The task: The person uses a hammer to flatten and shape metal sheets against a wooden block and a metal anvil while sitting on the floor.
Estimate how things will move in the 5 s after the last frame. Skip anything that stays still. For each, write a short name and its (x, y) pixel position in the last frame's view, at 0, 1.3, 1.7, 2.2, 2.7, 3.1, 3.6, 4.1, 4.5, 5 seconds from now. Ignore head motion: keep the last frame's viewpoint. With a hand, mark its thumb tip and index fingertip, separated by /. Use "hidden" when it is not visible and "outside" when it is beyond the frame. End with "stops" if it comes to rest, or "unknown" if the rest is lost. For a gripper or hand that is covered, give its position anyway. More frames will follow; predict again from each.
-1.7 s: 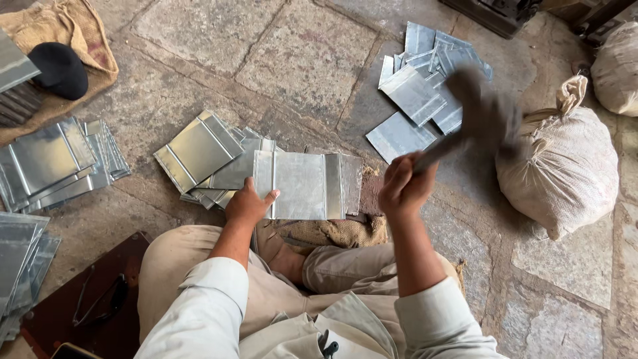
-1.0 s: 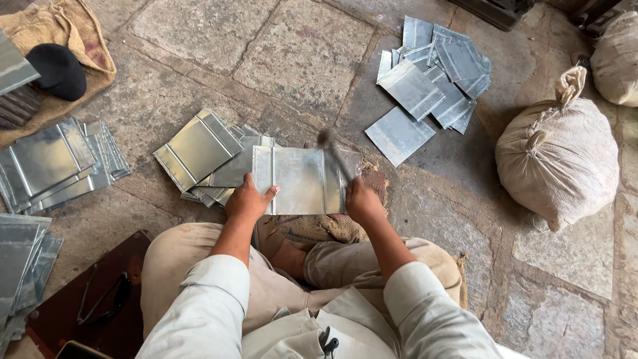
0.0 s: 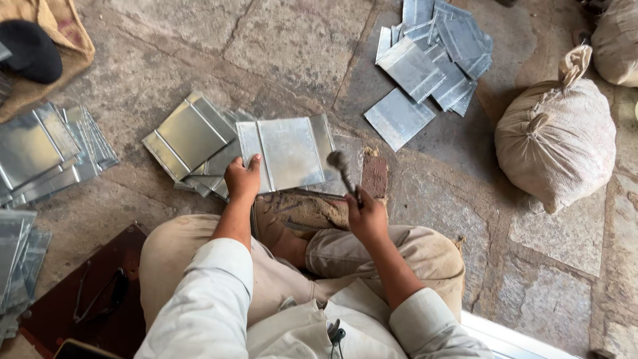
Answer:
metal hammer: (345, 176) (379, 152) (371, 150) (375, 150) (371, 152) (377, 144) (376, 145) (353, 152) (349, 151) (358, 143)
left hand: (259, 152)/(248, 167) (254, 147)/(251, 140) (254, 149)/(251, 143) (254, 149)/(252, 144) (254, 148)/(254, 144) (253, 149)/(251, 143) (255, 149)/(253, 146) (256, 151)/(252, 148) (255, 151)/(246, 145) (253, 149)/(250, 150)
right hand: (350, 196)/(355, 189) (375, 178)/(372, 168) (372, 175)/(369, 175) (371, 171)/(370, 167) (368, 173)/(366, 171) (375, 167)/(371, 163) (372, 162)/(369, 157) (358, 165)/(358, 163) (356, 160)/(357, 158) (362, 161)/(363, 159)

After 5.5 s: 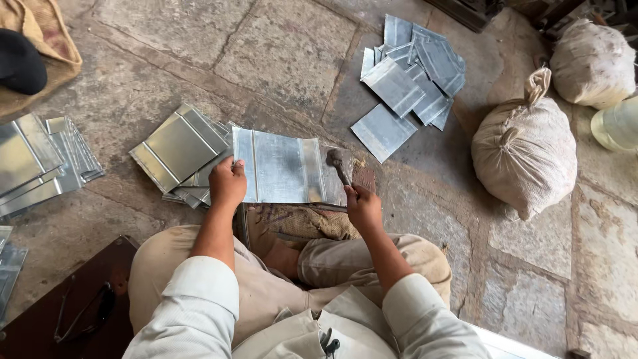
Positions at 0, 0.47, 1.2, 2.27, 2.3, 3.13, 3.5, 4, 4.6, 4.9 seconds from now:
metal hammer: (342, 174) (341, 186) (359, 193) (363, 213) (364, 214) (541, 170) (345, 190) (358, 193) (354, 194) (426, 143)
ridged galvanized metal sheet: (278, 168) (282, 167) (281, 170) (298, 178) (299, 177) (287, 167) stops
left hand: (241, 158)/(241, 160) (246, 163)/(244, 164) (246, 165)/(239, 165) (252, 185)/(249, 173) (255, 183)/(250, 173) (273, 167)/(241, 166) (271, 166)/(241, 165) (269, 166)/(239, 165) (269, 165)/(235, 159) (270, 165)/(236, 158)
right hand: (348, 188)/(350, 185) (353, 198)/(355, 196) (359, 206)/(360, 210) (368, 210)/(360, 213) (368, 210)/(360, 213) (467, 189)/(475, 178) (355, 208)/(355, 204) (358, 213)/(354, 206) (356, 208)/(353, 207) (405, 181)/(403, 182)

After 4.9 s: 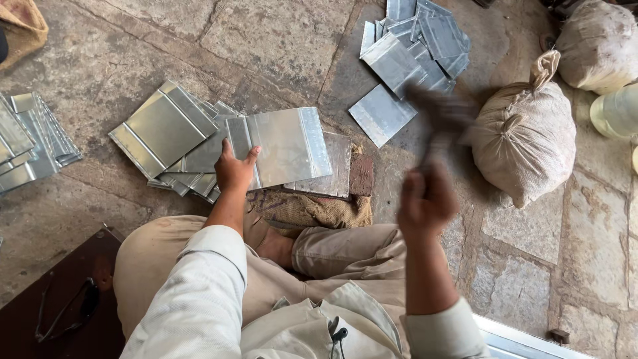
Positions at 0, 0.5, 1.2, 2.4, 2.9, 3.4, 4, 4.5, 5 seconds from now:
metal hammer: (439, 138) (373, 153) (394, 129) (358, 150) (329, 180) (441, 201) (452, 201) (463, 150) (399, 123)
ridged galvanized metal sheet: (278, 149) (280, 150) (281, 152) (285, 154) (283, 158) (286, 161) (285, 161) stops
left hand: (261, 148)/(224, 138) (261, 149)/(224, 138) (260, 153)/(225, 139) (263, 156)/(226, 136) (263, 156)/(229, 137) (263, 159)/(231, 141) stops
right hand: (412, 178)/(410, 179) (373, 186)/(369, 190) (391, 181)/(393, 171) (362, 187)/(364, 178) (343, 196)/(346, 196) (407, 202)/(397, 200) (396, 202)/(394, 193) (427, 189)/(419, 171) (397, 174)/(389, 166)

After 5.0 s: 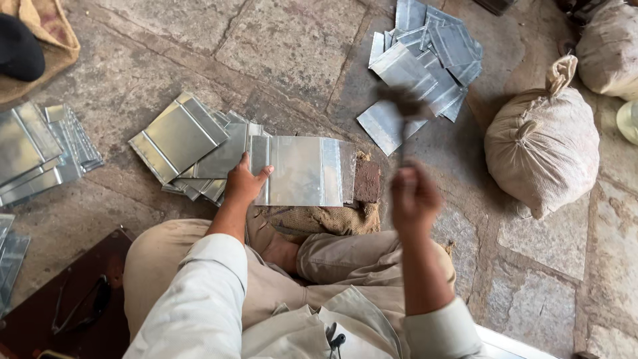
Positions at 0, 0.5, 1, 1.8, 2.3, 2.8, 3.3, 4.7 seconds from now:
metal hammer: (405, 128) (350, 166) (348, 172) (379, 142) (331, 174) (392, 168) (453, 149) (343, 158)
right hand: (402, 178)/(396, 171) (357, 194)/(361, 185) (353, 192)/(351, 189) (376, 177)/(372, 179) (351, 188)/(349, 188) (371, 187)/(363, 180) (413, 180)/(403, 166) (352, 172)/(348, 177)

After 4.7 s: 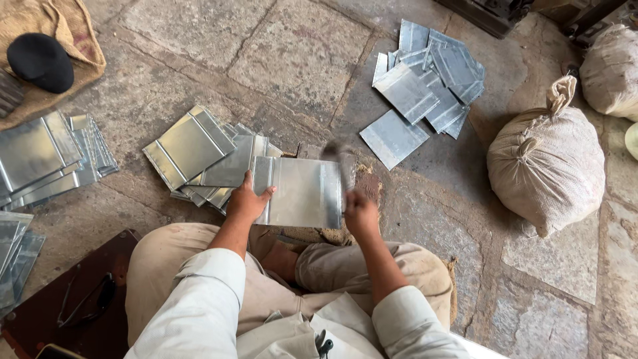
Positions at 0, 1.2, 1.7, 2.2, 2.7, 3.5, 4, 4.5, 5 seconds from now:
metal hammer: (345, 172) (348, 174) (348, 198) (340, 211) (375, 221) (375, 225) (377, 224) (414, 182) (363, 206)
ridged galvanized metal sheet: (297, 191) (289, 171) (287, 171) (287, 169) (268, 162) (303, 183) (307, 185) (295, 169) (292, 168)
left hand: (276, 188)/(246, 169) (267, 171)/(238, 163) (265, 169)/(237, 161) (263, 170)/(238, 163) (246, 153)/(251, 156) (352, 180)/(335, 159) (254, 173)/(248, 176) (271, 172)/(256, 176) (271, 172)/(250, 170)
right hand: (354, 185)/(350, 190) (358, 207)/(356, 205) (353, 222)/(354, 216) (350, 234)/(352, 235) (368, 227)/(366, 234) (368, 230)/(371, 239) (366, 231)/(371, 236) (398, 226)/(400, 230) (356, 233)/(358, 227)

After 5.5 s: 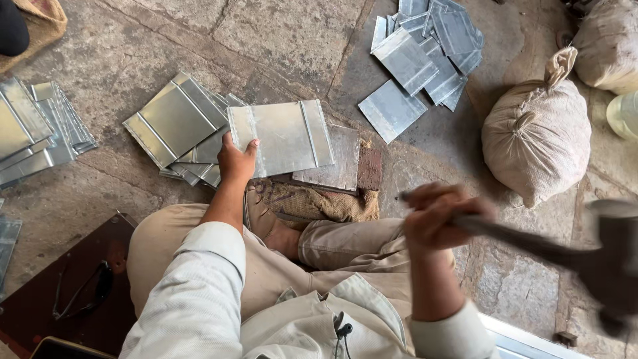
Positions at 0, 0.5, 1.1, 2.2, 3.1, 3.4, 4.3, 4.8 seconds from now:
metal hammer: (558, 254) (436, 146) (451, 136) (343, 172) (546, 179) (339, 183) (417, 137) (343, 168)
right hand: (445, 204)/(444, 212) (416, 195)/(413, 179) (434, 183)/(415, 184) (356, 200)/(356, 213) (445, 207)/(425, 197) (345, 206)/(350, 213) (399, 186)/(392, 193) (353, 201)/(356, 207)

